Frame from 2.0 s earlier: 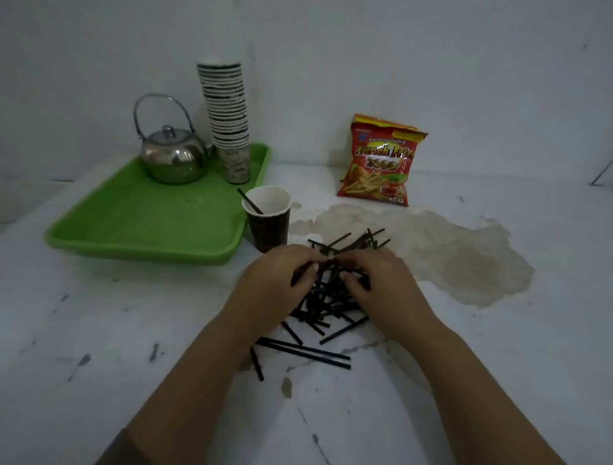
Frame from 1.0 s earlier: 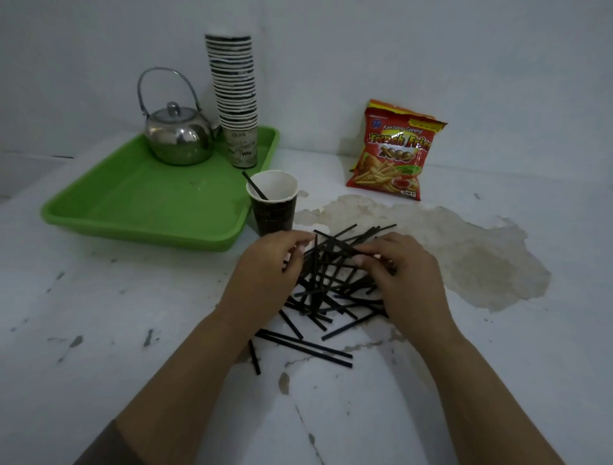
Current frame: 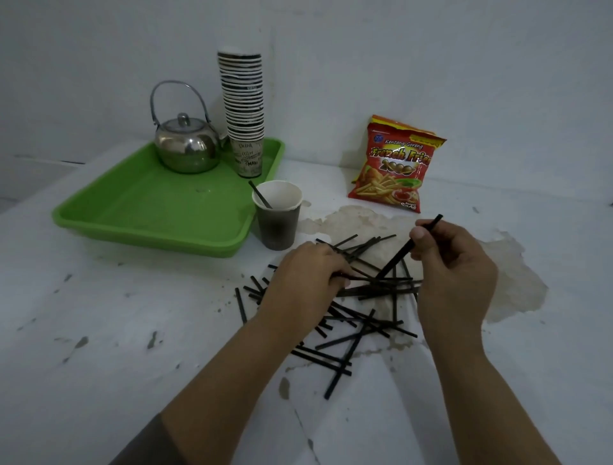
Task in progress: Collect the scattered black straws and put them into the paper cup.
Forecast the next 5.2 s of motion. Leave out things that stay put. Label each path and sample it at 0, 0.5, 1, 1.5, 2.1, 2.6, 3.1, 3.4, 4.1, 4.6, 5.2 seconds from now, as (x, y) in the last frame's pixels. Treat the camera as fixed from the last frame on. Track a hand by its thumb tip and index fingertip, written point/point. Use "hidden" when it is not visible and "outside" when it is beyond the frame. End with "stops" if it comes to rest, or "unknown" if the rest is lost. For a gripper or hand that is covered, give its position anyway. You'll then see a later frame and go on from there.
small bunch of black straws: (409, 246) (416, 238) (325, 129) (296, 185) hidden hidden hidden hidden hidden hidden hidden
small bunch of black straws: (350, 277) (320, 234) (275, 130) (281, 190) hidden hidden hidden hidden hidden hidden hidden
small bunch of black straws: (350, 353) (350, 353) (350, 353) (350, 353) (350, 353) (337, 350) (351, 310) (393, 258) (396, 267) (377, 253) (287, 157)
pair of black straws: (314, 356) (314, 356) (314, 356) (314, 356) (314, 356) (314, 356) (314, 356) (336, 365) (343, 373) (285, 245) (242, 180)
left hand: (350, 271)/(358, 264) (335, 244)/(341, 228) (282, 120)/(282, 118) (276, 173)/(273, 153) (343, 284)/(355, 272) (325, 310)/(326, 309) (317, 288)/(317, 290) (347, 381)/(353, 350) (346, 374)/(360, 363) (328, 250)/(336, 235) (238, 161)/(228, 149)
right hand: (419, 226)/(419, 218) (436, 225)/(438, 219) (344, 104)/(354, 81) (305, 159)/(304, 134) (349, 300)/(342, 298) (339, 342)/(325, 338) (362, 301)/(347, 304) (392, 256)/(368, 236) (405, 238)/(389, 259) (383, 236)/(371, 230) (312, 143)/(335, 108)

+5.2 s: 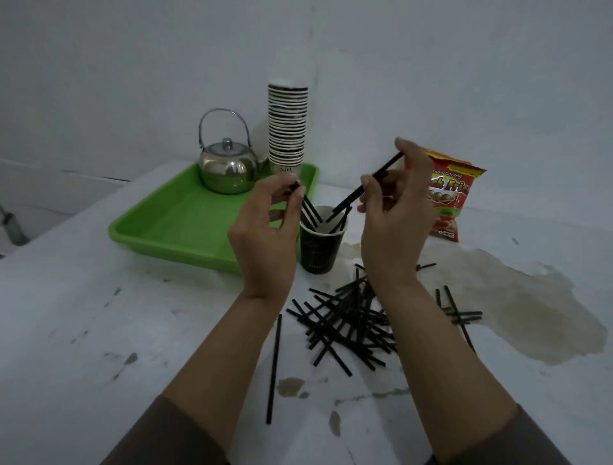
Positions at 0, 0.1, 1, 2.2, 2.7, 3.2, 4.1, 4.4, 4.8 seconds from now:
small bunch of black straws: (364, 187) (357, 199) hidden hidden hidden hidden hidden hidden hidden
small bunch of black straws: hidden hidden hidden (426, 305) (470, 289) (482, 288) (434, 270) (392, 196) (364, 192)
small bunch of black straws: hidden hidden hidden hidden (370, 315) (372, 306) (304, 190) (287, 183) (311, 196)
left hand: (300, 187)/(292, 175) (308, 196)/(302, 184) (417, 324)/(423, 316) (384, 278)/(395, 286) (376, 310)/(381, 293) (379, 297)/(385, 293) (310, 209)/(327, 209) (287, 192)/(294, 180) (319, 203)/(319, 196)
right hand: (372, 171)/(398, 139) (360, 187)/(380, 156) (411, 324)/(402, 315) (441, 318)/(426, 310) (457, 290)/(449, 284) (473, 287)/(470, 277) (429, 265)/(491, 215) (389, 195)/(440, 150) (358, 191)/(396, 148)

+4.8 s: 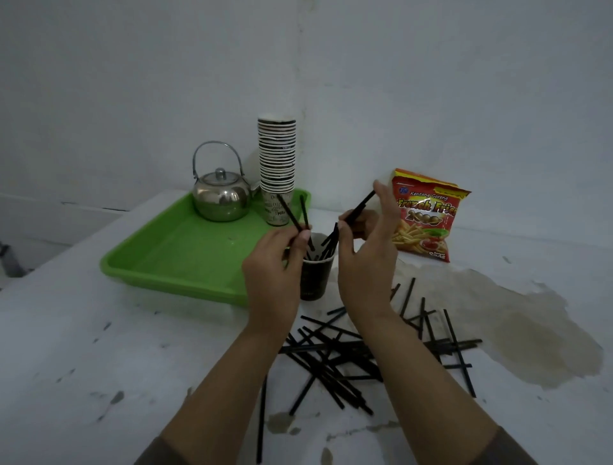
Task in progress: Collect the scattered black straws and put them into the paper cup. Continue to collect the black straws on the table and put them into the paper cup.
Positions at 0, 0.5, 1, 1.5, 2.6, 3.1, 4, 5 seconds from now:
small bunch of black straws: (349, 221) (326, 237) hidden hidden hidden hidden hidden hidden
small bunch of black straws: (298, 225) (308, 242) (298, 241) hidden hidden hidden hidden hidden
small bunch of black straws: hidden hidden hidden hidden (276, 420) (294, 418) (323, 376) (345, 324)
small bunch of black straws: hidden hidden hidden hidden hidden (401, 341) (391, 370) (422, 323)
left hand: (306, 232)/(306, 225) (308, 248)/(304, 238) (309, 246)/(299, 227) (338, 272)/(330, 266) (284, 420)/(299, 411) (296, 413)/(308, 409) (334, 393)/(346, 374) (349, 328)/(360, 306)
right hand: (343, 219)/(376, 179) (328, 227)/(320, 215) (325, 235)/(319, 211) (390, 247)/(380, 233) (327, 382)/(320, 376) (395, 337)/(387, 335) (379, 370)/(371, 355) (418, 321)/(402, 319)

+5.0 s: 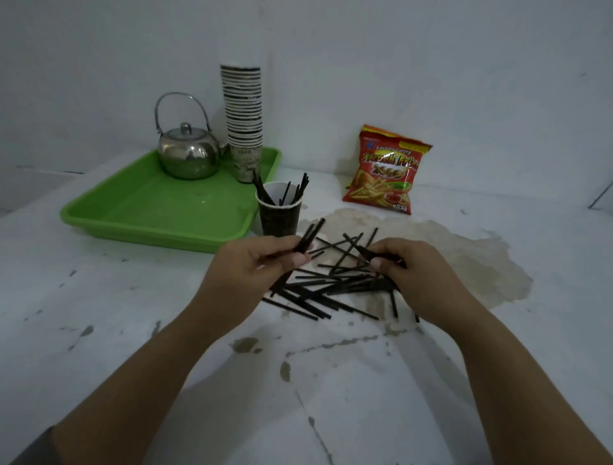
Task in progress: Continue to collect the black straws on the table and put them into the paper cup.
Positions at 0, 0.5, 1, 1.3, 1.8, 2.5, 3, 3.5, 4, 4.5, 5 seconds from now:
small bunch of black straws: (299, 251) (266, 181) (242, 163) (247, 164) (268, 186) hidden hidden hidden hidden hidden hidden
small bunch of black straws: (374, 257) (388, 204) (317, 148) (300, 164) (291, 186) hidden hidden hidden hidden hidden hidden
left hand: (303, 256)/(312, 235) (269, 179)/(270, 161) (244, 157)/(233, 139) (253, 164)/(206, 113) (272, 187)/(271, 154) (264, 186)/(267, 158) (289, 207)/(306, 188) (322, 280)/(326, 273) (339, 297)/(339, 271) (331, 290)/(330, 287) (340, 297)/(337, 267)
right hand: (370, 255)/(357, 255) (397, 192)/(382, 189) (334, 137)/(326, 130) (309, 149)/(325, 112) (295, 169)/(293, 148) (313, 169)/(302, 151) (353, 203)/(336, 197) (359, 281)/(350, 267) (355, 290)/(346, 282) (353, 284)/(345, 281) (360, 268)/(353, 266)

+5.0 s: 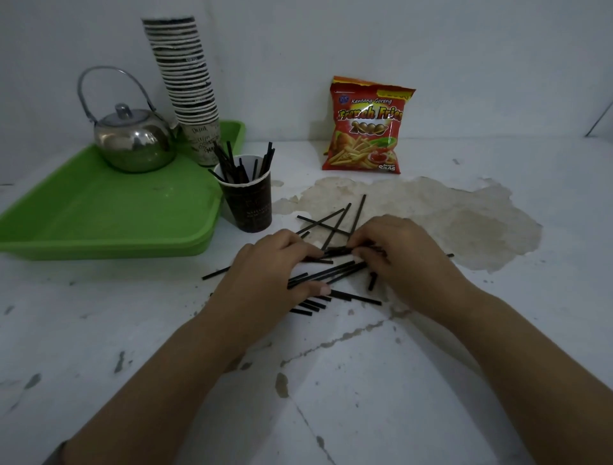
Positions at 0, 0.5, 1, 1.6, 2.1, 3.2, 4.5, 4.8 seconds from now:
small bunch of black straws: (347, 250) (413, 194) (406, 200) (402, 214) (395, 204) (313, 105) (249, 162) hidden
small bunch of black straws: hidden hidden (350, 285) (350, 284) (333, 244) (177, 159) (214, 162) hidden
left hand: (333, 285)/(326, 249) (341, 301)/(349, 286) (334, 303)/(347, 296) (328, 298)/(355, 279) (318, 241)/(333, 226) (179, 155)/(132, 133) (220, 187)/(215, 150) (201, 182)/(212, 173)
right hand: (352, 246)/(344, 245) (415, 176)/(416, 167) (412, 184)/(412, 177) (400, 200)/(392, 178) (401, 197)/(395, 183) (314, 87)/(341, 51) (256, 139)/(244, 135) (284, 138)/(272, 128)

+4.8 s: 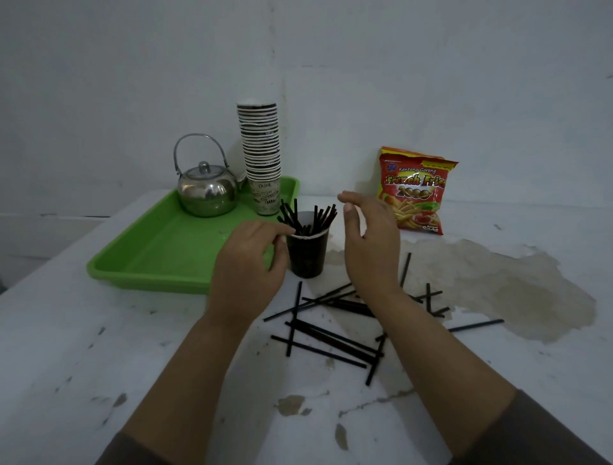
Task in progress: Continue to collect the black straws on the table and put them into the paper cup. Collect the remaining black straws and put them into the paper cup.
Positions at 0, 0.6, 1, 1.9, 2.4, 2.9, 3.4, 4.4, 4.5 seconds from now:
small bunch of black straws: (331, 341) (327, 337) (341, 339) (357, 313) (415, 258) (414, 264) (457, 243) (343, 173) (343, 181)
small bunch of black straws: hidden hidden hidden hidden (365, 311) (369, 317) (359, 283) (277, 163) (282, 175)
left hand: (278, 236)/(287, 228) (310, 296)/(316, 293) (312, 288)/(323, 279) (321, 297)/(331, 289) (360, 304)/(367, 287) (366, 304)/(374, 295) (349, 282)/(354, 278) (287, 173)/(289, 162) (289, 182)/(291, 173)
right hand: (351, 204)/(339, 194) (320, 345)/(321, 314) (343, 329)/(340, 324) (372, 310)/(356, 310) (411, 259)/(391, 243) (413, 257)/(401, 256) (446, 240)/(440, 236) (332, 173)/(329, 169) (334, 182)/(328, 178)

